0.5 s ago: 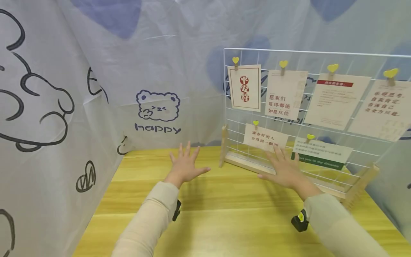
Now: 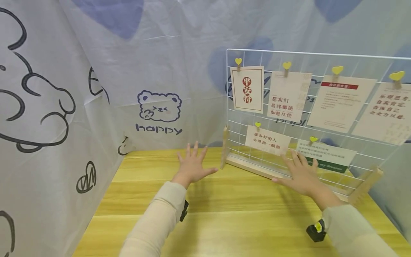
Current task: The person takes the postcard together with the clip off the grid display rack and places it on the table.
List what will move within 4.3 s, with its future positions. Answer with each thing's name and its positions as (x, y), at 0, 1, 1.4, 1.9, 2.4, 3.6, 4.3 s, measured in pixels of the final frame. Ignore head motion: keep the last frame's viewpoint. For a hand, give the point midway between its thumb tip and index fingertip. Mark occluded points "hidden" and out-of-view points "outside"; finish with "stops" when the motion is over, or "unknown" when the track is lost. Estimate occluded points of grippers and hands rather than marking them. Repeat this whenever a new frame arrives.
right hand: (273, 163) (310, 171) (324, 171) (340, 171) (351, 171) (354, 169) (356, 168)

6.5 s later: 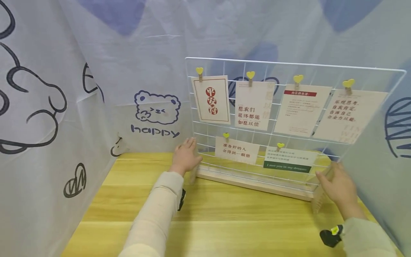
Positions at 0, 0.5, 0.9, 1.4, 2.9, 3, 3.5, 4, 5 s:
right hand: (317, 164) (318, 163) (318, 162) (318, 161) (317, 161) (318, 162) (315, 166) (301, 163) (269, 151)

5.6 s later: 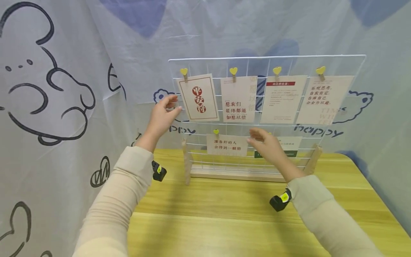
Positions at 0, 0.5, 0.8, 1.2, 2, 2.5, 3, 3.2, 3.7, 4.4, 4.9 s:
white postcard with red border and red seal design: (198, 99) (198, 99) (198, 99) (198, 99) (198, 99) (198, 98) (198, 99) (198, 99) (199, 104) (205, 111) (211, 119)
wooden clip with yellow heart: (184, 74) (184, 74) (184, 74) (184, 74) (184, 73) (185, 73) (185, 74) (185, 74) (185, 74) (183, 77) (184, 88)
left hand: (180, 103) (178, 89) (179, 81) (181, 75) (183, 75) (185, 71) (187, 73) (186, 74) (185, 73) (181, 76) (182, 86)
right hand: (244, 134) (233, 126) (230, 122) (225, 120) (216, 117) (214, 116) (213, 117) (213, 117) (215, 120) (221, 126) (225, 135)

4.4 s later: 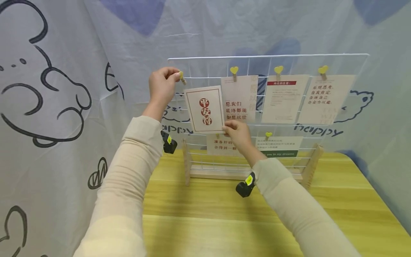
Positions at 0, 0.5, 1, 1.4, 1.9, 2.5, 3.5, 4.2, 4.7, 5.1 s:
white postcard with red border and red seal design: (205, 111) (211, 119) (219, 127) (228, 133) (240, 141) (251, 152) (271, 174) (283, 189) (288, 196) (295, 201)
wooden clip with yellow heart: (182, 76) (184, 87) (184, 101) (186, 113) (189, 130) (186, 152) (181, 176) (183, 186) (181, 192) (182, 193)
left hand: (180, 75) (181, 86) (181, 99) (185, 111) (188, 127) (185, 148) (181, 171) (182, 181) (181, 187) (181, 188)
right hand: (221, 126) (226, 135) (232, 142) (241, 148) (250, 156) (261, 167) (279, 186) (290, 199) (298, 206) (300, 210)

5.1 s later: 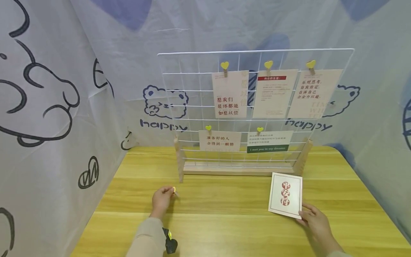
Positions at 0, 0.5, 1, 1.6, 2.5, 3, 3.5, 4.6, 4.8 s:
white postcard with red border and red seal design: (286, 195) (288, 197) (289, 198) (289, 201) stops
wooden clip with yellow heart: (175, 191) (177, 195) stops
left hand: (174, 185) (175, 190) (177, 192) (176, 192) (173, 189) (174, 178) (181, 165) (195, 134) (198, 131)
right hand: (291, 203) (295, 207) (297, 208) (299, 209) (302, 203) (292, 187) (283, 173) (264, 141) (259, 138)

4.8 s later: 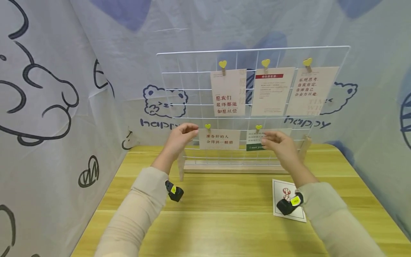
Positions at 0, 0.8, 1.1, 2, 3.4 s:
left hand: (198, 129) (206, 108) (208, 96) (216, 71) (224, 66)
right hand: (258, 136) (253, 117) (250, 110) (247, 104) (241, 100)

